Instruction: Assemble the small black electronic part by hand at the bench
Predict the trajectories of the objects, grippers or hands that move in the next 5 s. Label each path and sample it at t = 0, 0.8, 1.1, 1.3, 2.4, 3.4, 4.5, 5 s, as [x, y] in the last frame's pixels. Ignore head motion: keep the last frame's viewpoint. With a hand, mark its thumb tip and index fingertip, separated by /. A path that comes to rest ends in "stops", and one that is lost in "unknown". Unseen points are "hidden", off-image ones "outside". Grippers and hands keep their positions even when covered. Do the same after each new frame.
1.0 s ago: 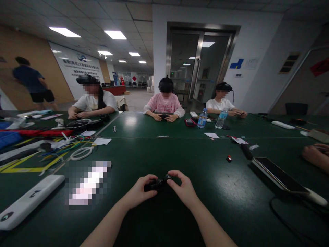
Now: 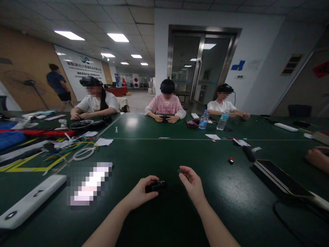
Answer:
small black and silver electronic part: [180, 172] [170, 178] [163, 184] [160, 185] [163, 189] stops
right hand: [180, 174]/[179, 168] [171, 181]/[170, 174] [163, 189]/[161, 182] [162, 193]/[159, 186] [164, 195]/[161, 187] stops

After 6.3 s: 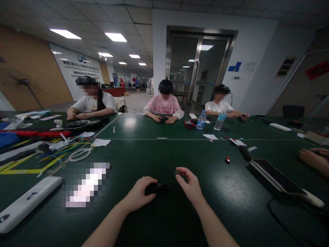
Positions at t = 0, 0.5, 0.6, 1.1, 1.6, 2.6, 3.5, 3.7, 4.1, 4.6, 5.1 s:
small black and silver electronic part: [177, 173] [182, 170] [181, 170] [172, 177] [160, 189] stops
right hand: [177, 176]/[175, 169] [180, 173]/[180, 168] [180, 173]/[180, 168] [171, 180]/[170, 175] [161, 195]/[158, 188] [162, 196]/[159, 186] [162, 197]/[159, 188] stops

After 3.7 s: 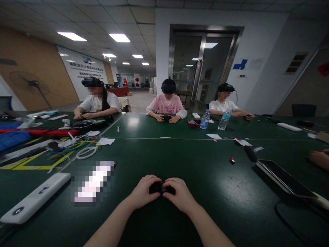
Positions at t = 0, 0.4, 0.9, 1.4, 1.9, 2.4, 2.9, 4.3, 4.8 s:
small black and silver electronic part: [164, 189] [164, 189] [164, 189] [164, 190] [164, 190] [164, 188] [167, 184] [181, 173] [170, 181]
right hand: [165, 196]/[163, 187] [165, 195]/[163, 187] [165, 195]/[163, 187] [165, 195]/[163, 188] [165, 195]/[163, 188] [165, 193]/[163, 187] [169, 187]/[168, 181] [179, 176]/[178, 170] [171, 184]/[170, 178]

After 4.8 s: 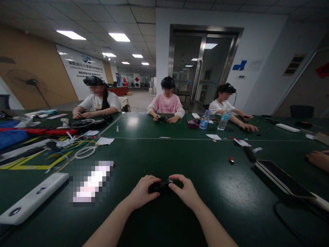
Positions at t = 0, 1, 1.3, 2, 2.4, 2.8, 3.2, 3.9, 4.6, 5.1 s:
small black and silver electronic part: [170, 181] [163, 188] stops
right hand: [171, 184]/[169, 178] [165, 196]/[162, 183] [166, 195]/[162, 184] [165, 195]/[161, 187] stops

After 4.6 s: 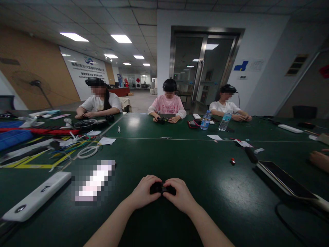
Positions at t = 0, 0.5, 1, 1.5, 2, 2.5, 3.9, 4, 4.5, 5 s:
small black and silver electronic part: [164, 189] [164, 189] [164, 189] [164, 189] [164, 189] [164, 189] [180, 174] [181, 173] [186, 171] [182, 172]
right hand: [164, 194]/[163, 187] [165, 194]/[163, 188] [165, 194]/[163, 188] [165, 194]/[163, 188] [165, 193]/[163, 188] [165, 194]/[163, 188] [180, 177]/[178, 171] [181, 176]/[179, 170] [186, 173]/[185, 169] [182, 175]/[181, 170]

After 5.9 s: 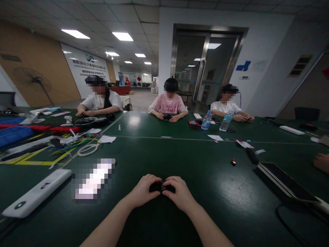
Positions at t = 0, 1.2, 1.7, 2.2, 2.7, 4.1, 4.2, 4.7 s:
small black and silver electronic part: [163, 187] [165, 184] [164, 184] [165, 186] [164, 186] [168, 182] [169, 182] [176, 176]
right hand: [164, 193]/[163, 186] [167, 191]/[165, 181] [168, 190]/[165, 180] [166, 191]/[165, 183] [165, 193]/[164, 185] [168, 186]/[168, 181] [169, 185]/[168, 180] [174, 179]/[174, 172]

